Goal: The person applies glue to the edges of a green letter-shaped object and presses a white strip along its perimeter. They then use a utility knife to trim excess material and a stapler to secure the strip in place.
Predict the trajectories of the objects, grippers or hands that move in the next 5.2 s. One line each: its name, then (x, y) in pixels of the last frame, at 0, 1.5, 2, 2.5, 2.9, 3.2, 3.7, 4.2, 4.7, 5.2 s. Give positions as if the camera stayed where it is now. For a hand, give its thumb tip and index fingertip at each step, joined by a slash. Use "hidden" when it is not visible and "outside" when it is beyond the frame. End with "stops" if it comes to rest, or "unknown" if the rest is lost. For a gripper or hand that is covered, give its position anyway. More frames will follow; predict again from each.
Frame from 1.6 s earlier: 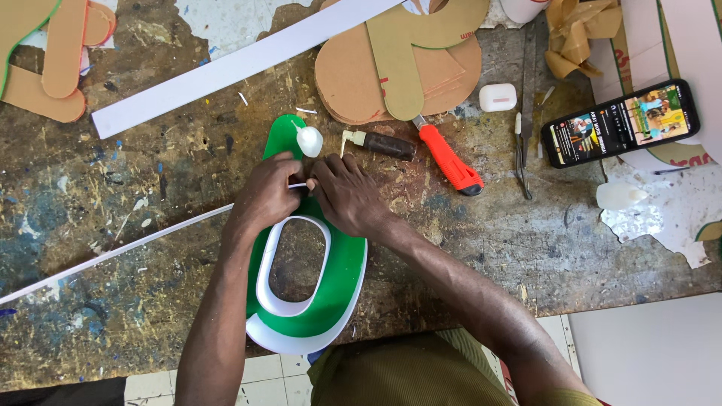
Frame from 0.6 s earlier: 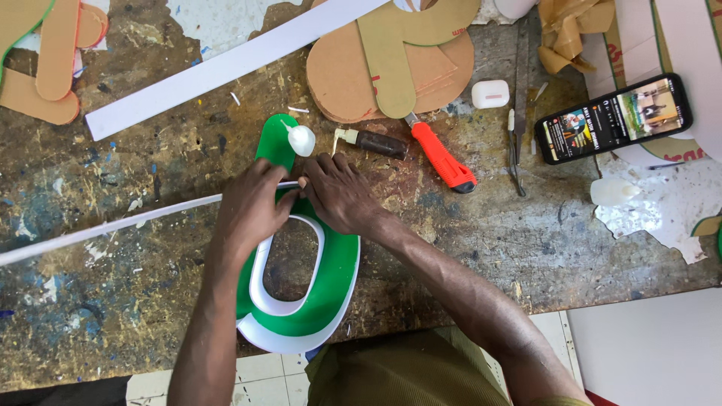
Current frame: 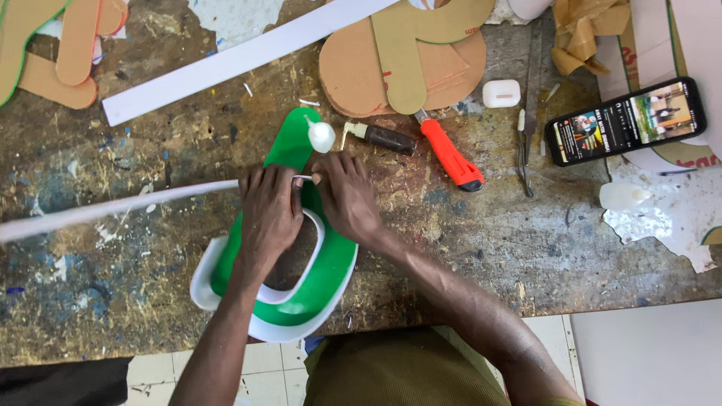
green letter b: (293, 235) (286, 202) (288, 197) (288, 196) (289, 198) (288, 200) (286, 203) (287, 208) (290, 232) (287, 237)
curved white edging strip: (235, 184) (235, 159) (227, 172) (226, 182) (226, 184) (224, 185) (222, 187) (223, 190) (220, 204) (219, 209)
small translucent glue bottle: (320, 135) (320, 135) (320, 135) (320, 135) (320, 135) (320, 135) (320, 135) (320, 135) (320, 135) (336, 151)
left hand: (300, 181)/(295, 180) (296, 178)/(292, 172) (281, 179)/(285, 183) (280, 176)/(286, 184) (281, 176)/(286, 184) (282, 177)/(284, 185) (281, 179)/(284, 185) (283, 179)/(283, 188) (282, 185)/(283, 187) (282, 188)/(283, 188)
right hand: (316, 176)/(314, 168) (322, 194)/(333, 195) (321, 189)/(332, 191) (325, 192)/(335, 194) (326, 196)/(336, 198) (325, 198)/(335, 199) (323, 196)/(334, 198) (328, 191)/(338, 195) (350, 159)/(359, 149) (326, 165)/(332, 124)

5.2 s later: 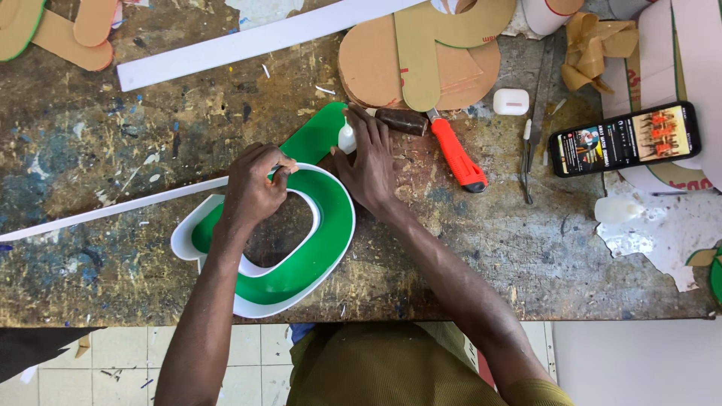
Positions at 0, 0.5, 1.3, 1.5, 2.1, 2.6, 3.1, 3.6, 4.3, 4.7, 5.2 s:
green letter b: (289, 218) (289, 220) (287, 219) (287, 218) (286, 217) (286, 217) (287, 217) (286, 216) (282, 210) (292, 186) (294, 171)
curved white edging strip: (226, 182) (224, 180) (226, 164) (225, 170) (225, 172) (226, 169) (227, 159) (226, 167) (228, 163) (234, 154) (236, 150)
small translucent glue bottle: (347, 138) (353, 152) (345, 203) (341, 202) (332, 203) (339, 208) (333, 205) (391, 188) (281, 71) stops
right hand: (334, 152)/(346, 111) (341, 161)/(344, 128) (332, 206)/(337, 197) (334, 205)/(333, 198) (327, 205)/(325, 202) (333, 209)/(332, 206) (328, 205)/(327, 202) (372, 190)/(393, 179) (311, 98)/(312, 91) (329, 176)/(334, 172) (327, 173)/(341, 174)

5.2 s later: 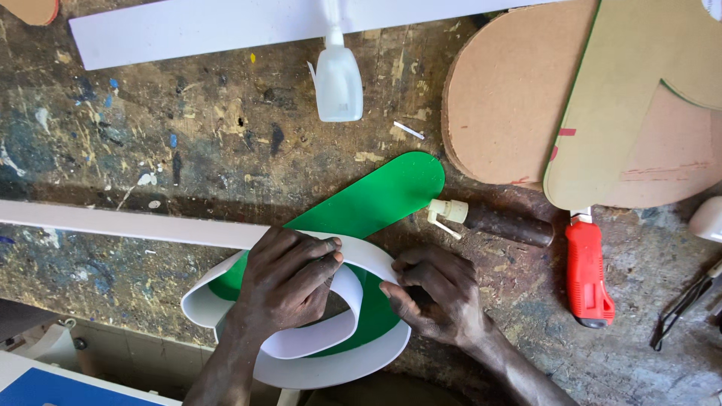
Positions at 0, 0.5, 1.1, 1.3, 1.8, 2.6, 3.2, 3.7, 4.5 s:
green letter b: (338, 280) (337, 277) (338, 274) (338, 275) (330, 299) (324, 320) (320, 321) (331, 311) (332, 309)
curved white edging strip: (255, 237) (252, 240) (255, 239) (253, 240) (248, 254) (240, 269) (245, 264) (252, 260) (252, 260)
dark spray bottle with cream nozzle: (496, 221) (496, 221) (496, 221) (496, 221) (496, 221) (496, 221) (496, 221) (496, 221) (486, 258)
left hand: (330, 261)/(337, 259) (334, 251)/(333, 260) (338, 251)/(334, 259) (338, 249)/(331, 262) (328, 257)/(330, 277) (335, 259)/(323, 276) (338, 254)/(327, 271) (337, 250)/(336, 263) (337, 247)/(340, 256)
right hand: (385, 286)/(405, 286) (385, 283)/(404, 286) (385, 282)/(404, 286) (384, 281)/(405, 287) (384, 279)/(398, 285) (469, 287)/(457, 276) (401, 301)/(386, 303) (413, 307)/(407, 302) (485, 278)/(512, 250)

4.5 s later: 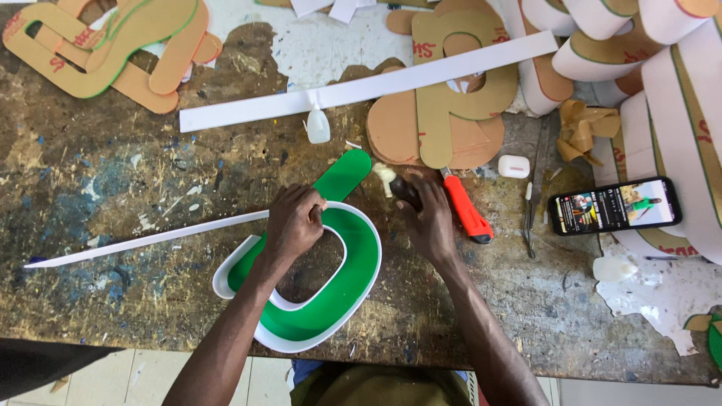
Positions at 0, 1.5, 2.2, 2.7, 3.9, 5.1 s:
green letter b: (316, 259) (316, 257) (346, 252) (351, 256) (352, 258) (374, 244)
curved white edging strip: (265, 214) (260, 227) (284, 245) (339, 200) (338, 200) (306, 257)
dark spray bottle with cream nozzle: (400, 188) (532, 122) (527, 126) stops
red utility knife: (465, 208) (465, 208) (465, 208) (465, 208) (481, 180) (480, 181)
left hand: (318, 207)/(321, 209) (313, 208)/(315, 204) (331, 202)/(331, 201) (329, 204)/(329, 208) (328, 206)/(334, 202) (343, 203)/(345, 200)
right hand: (402, 197)/(408, 174) (524, 135)/(540, 124) (378, 198)/(365, 188) (382, 195)/(366, 191) (424, 185)/(430, 159) (382, 209)/(378, 184)

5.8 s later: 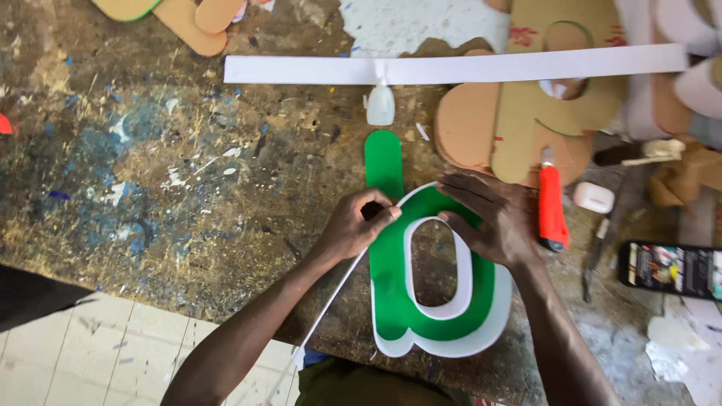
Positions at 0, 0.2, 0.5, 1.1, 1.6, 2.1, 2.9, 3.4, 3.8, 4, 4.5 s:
green letter b: (429, 257) (427, 249) (423, 243) (420, 238) (419, 238) (423, 241) (435, 265) (437, 262) (436, 260) (436, 260) (442, 266)
curved white edging strip: (362, 254) (352, 267) (349, 275) (345, 275) (337, 275) (342, 270) (356, 254) (370, 236) (374, 231) (376, 228) (391, 220)
left hand: (397, 212)/(395, 210) (396, 210)/(393, 210) (398, 209)/(389, 206) (397, 203)/(393, 202) (393, 197)/(394, 198) (397, 202)/(396, 202) (400, 212)/(404, 204) (406, 202)/(409, 195) (425, 194)/(424, 184) (426, 192)/(425, 178) (472, 187)/(471, 186)
right hand: (438, 214)/(437, 190) (435, 216)/(435, 190) (435, 217)/(435, 187) (435, 215)/(434, 188) (435, 218)/(436, 191) (434, 216)/(433, 187) (444, 225)/(443, 197) (465, 203)/(463, 185) (471, 198)/(463, 186) (475, 199)/(469, 186) (501, 192)/(494, 172)

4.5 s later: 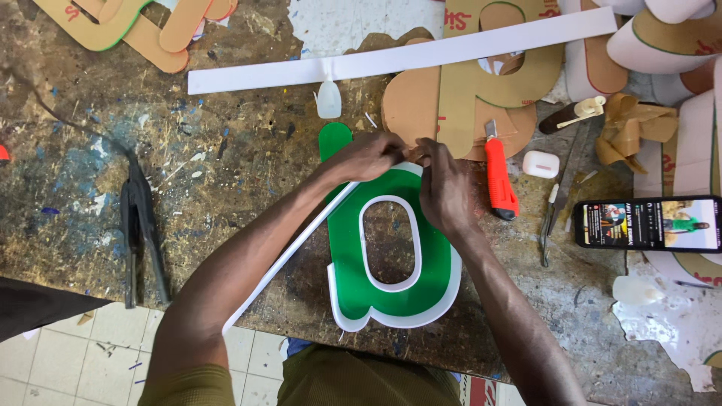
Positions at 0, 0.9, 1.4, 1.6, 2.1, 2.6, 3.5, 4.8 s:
green letter b: (386, 237) (376, 235) stops
curved white edging strip: (337, 200) (305, 226) (268, 252) (268, 252) (268, 252) (269, 253) (277, 255) (284, 255)
black corded flat iron: (140, 231) (140, 231) (157, 215) (190, 201) (381, 146) (391, 175) (370, 185) (355, 169)
left hand: (407, 160)/(410, 161) (216, 181)/(210, 170) (151, 199)/(125, 182) (187, 192)/(168, 148) (387, 178)/(353, 104) (329, 194)/(329, 187) (330, 199)/(334, 192) (333, 198)/(333, 196)
right hand: (428, 160)/(418, 141) (404, 169)/(395, 160) (269, 210)/(264, 198) (188, 221)/(200, 204) (342, 175)/(335, 123) (351, 197)/(343, 145) (339, 204)/(332, 150) (327, 159)/(321, 149)

